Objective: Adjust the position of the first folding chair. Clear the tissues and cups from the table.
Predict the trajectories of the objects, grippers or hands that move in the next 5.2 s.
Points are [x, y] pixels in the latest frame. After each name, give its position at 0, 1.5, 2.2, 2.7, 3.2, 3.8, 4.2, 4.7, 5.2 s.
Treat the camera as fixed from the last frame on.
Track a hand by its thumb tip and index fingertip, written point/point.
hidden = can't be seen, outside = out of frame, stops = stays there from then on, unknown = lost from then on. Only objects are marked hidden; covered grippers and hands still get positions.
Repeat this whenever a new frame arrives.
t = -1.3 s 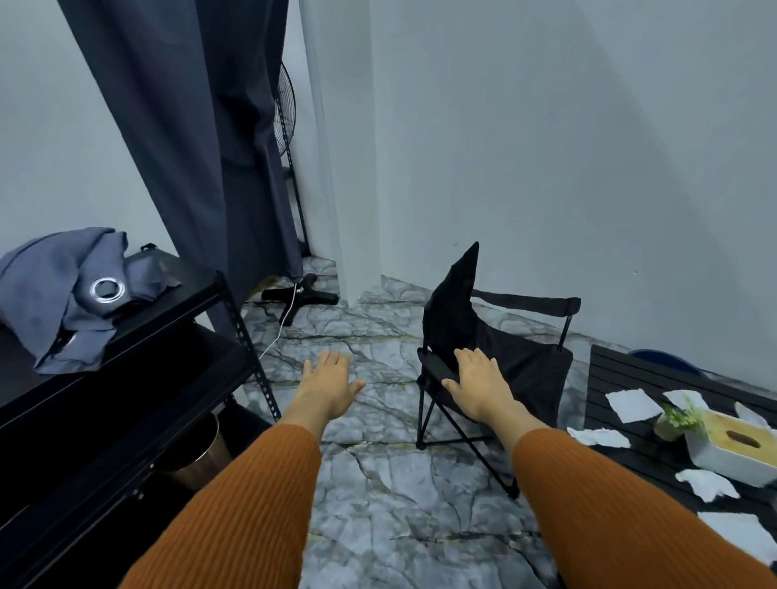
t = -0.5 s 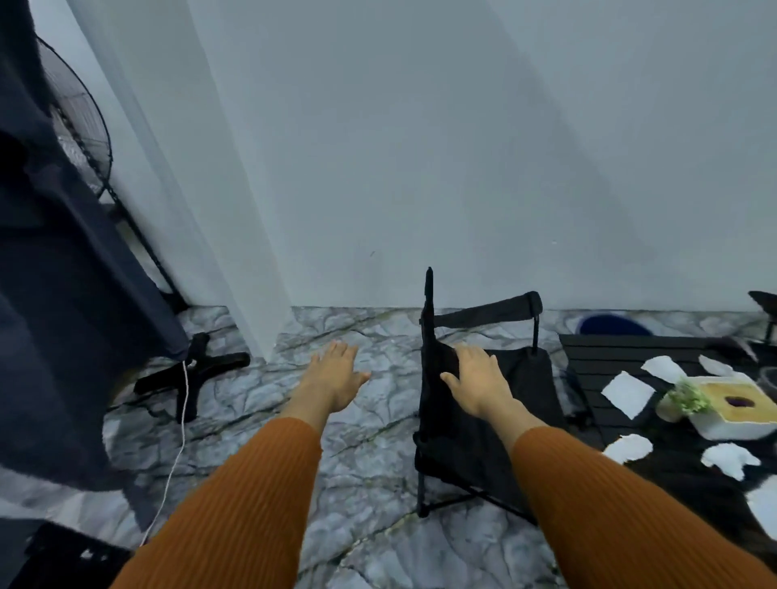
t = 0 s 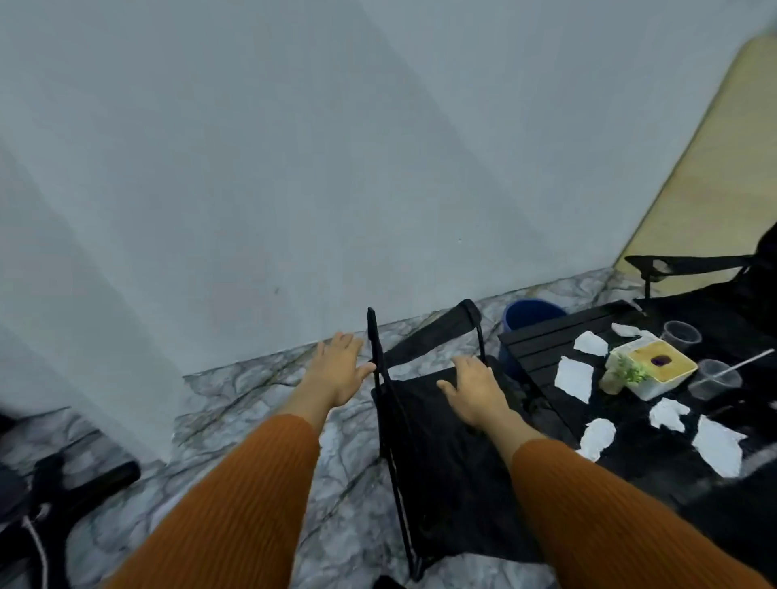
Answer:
black folding camping chair: [452, 449] [454, 433] [471, 424] [480, 415] stops
left hand: [372, 361]/[360, 334] [367, 320]/[367, 329] [397, 320]/[407, 323] [414, 304]/[418, 310] [483, 377]/[497, 371] [493, 416]/[508, 396] [469, 425]/[484, 410] [505, 363]/[514, 353] [491, 238]/[493, 226]
right hand: [441, 381]/[455, 360] [417, 500]/[421, 490] [467, 477]/[468, 462] [459, 404]/[465, 423] [505, 421]/[534, 429] [507, 438]/[539, 442] [472, 454]/[506, 462] [522, 403]/[550, 401] [533, 267]/[563, 256]

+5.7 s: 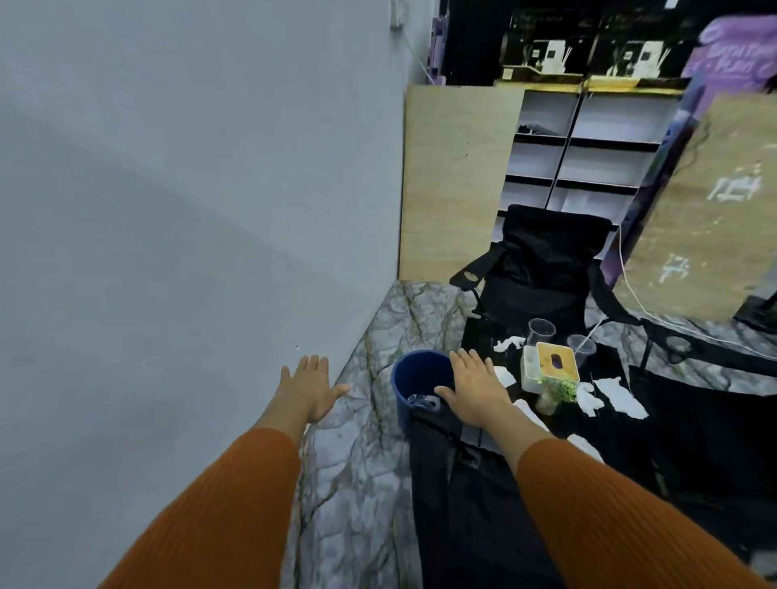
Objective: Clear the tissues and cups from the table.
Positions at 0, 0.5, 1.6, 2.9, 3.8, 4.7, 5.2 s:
flat rectangular white tissue: [529, 413] [529, 413] [529, 413] [534, 442] [424, 412] [420, 404] [420, 404]
small white tissue: [504, 376] [504, 376] [504, 376] [502, 398] [421, 388] [431, 393] [431, 393]
left hand: [346, 382]/[322, 353] [306, 350]/[293, 324] [452, 278]/[455, 264] [497, 379]/[501, 381] [419, 360]/[426, 355] [504, 325]/[509, 316] [522, 336]/[533, 328]
right hand: [437, 383]/[454, 348] [383, 357]/[404, 328] [488, 313]/[513, 307] [520, 426]/[523, 421] [437, 378]/[445, 374] [496, 344]/[506, 342] [507, 351]/[507, 350]

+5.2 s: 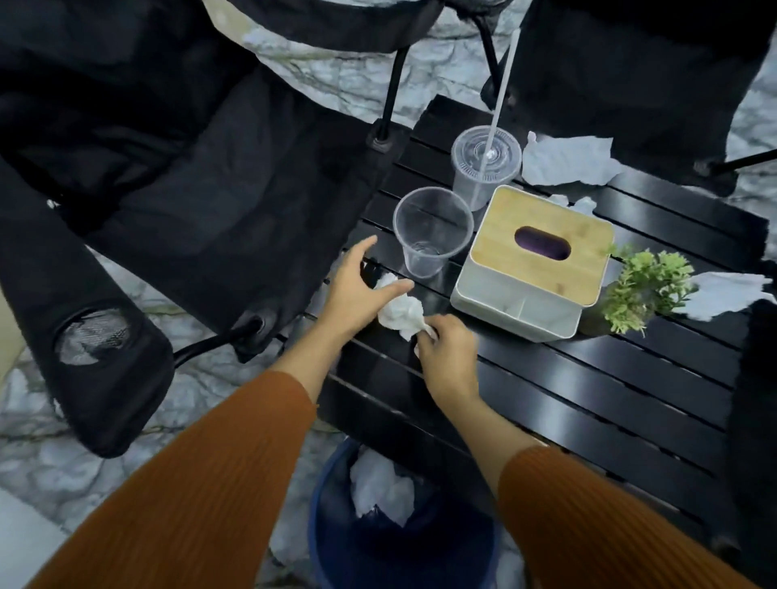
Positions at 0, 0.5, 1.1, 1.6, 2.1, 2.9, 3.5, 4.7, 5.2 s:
twisted white tissue: [402, 311] [444, 322] [414, 497] [447, 585] hidden hidden hidden hidden hidden
crumpled white tissue: [574, 204] [574, 204] [574, 204] [574, 204] [574, 204] [588, 222] [654, 204] outside outside
oblong white tissue: [725, 294] [725, 294] [725, 294] [725, 294] [725, 294] [725, 294] [720, 281] outside outside
clear open plastic cup: [431, 231] [417, 226] [328, 452] hidden hidden hidden hidden hidden hidden
left hand: [411, 282]/[377, 237] [439, 269]/[404, 223] [385, 467]/[313, 433] [425, 586]/[335, 565] [577, 370]/[533, 337] [618, 235]/[578, 196] [628, 199]/[638, 195] outside [382, 554]/[336, 533]
right hand: [425, 335]/[418, 330] [471, 348]/[464, 351] [463, 505]/[463, 513] [488, 565]/[470, 534] [696, 389]/[682, 380] [682, 284]/[718, 249] [756, 275]/[732, 269] [449, 569]/[437, 542] [477, 535]/[465, 472]

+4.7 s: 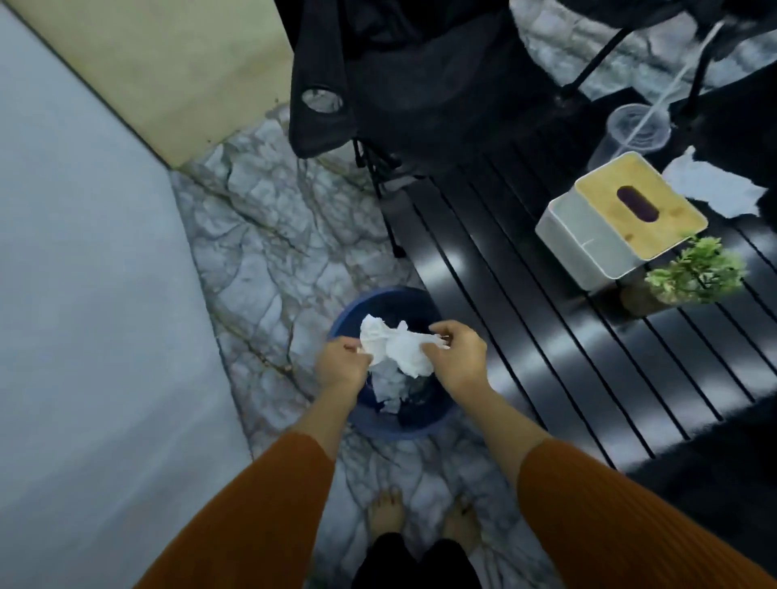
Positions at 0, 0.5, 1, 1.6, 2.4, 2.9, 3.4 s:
crumpled white tissue: [376, 339] [401, 353] hidden hidden hidden hidden hidden
oblong white tissue: [413, 350] [410, 381] hidden hidden hidden hidden hidden
wide wrinkled white tissue: [714, 186] [714, 186] [714, 186] [714, 186] [730, 161] [654, 116] [406, 236]
clear lidded cup with straw: [633, 135] [633, 135] [633, 135] [633, 135] [664, 94] [585, 81] [328, 248]
left hand: [368, 358]/[364, 348] [399, 302]/[379, 281] [658, 157]/[599, 118] [675, 148]/[642, 82] [704, 115]/[663, 57] [638, 106]/[573, 32] [367, 263]/[303, 221]
right hand: [430, 343]/[431, 331] [469, 306]/[483, 283] [749, 195]/[762, 185] [701, 191]/[739, 170] [745, 174]/[731, 169] [713, 130]/[693, 115] [424, 265]/[447, 286]

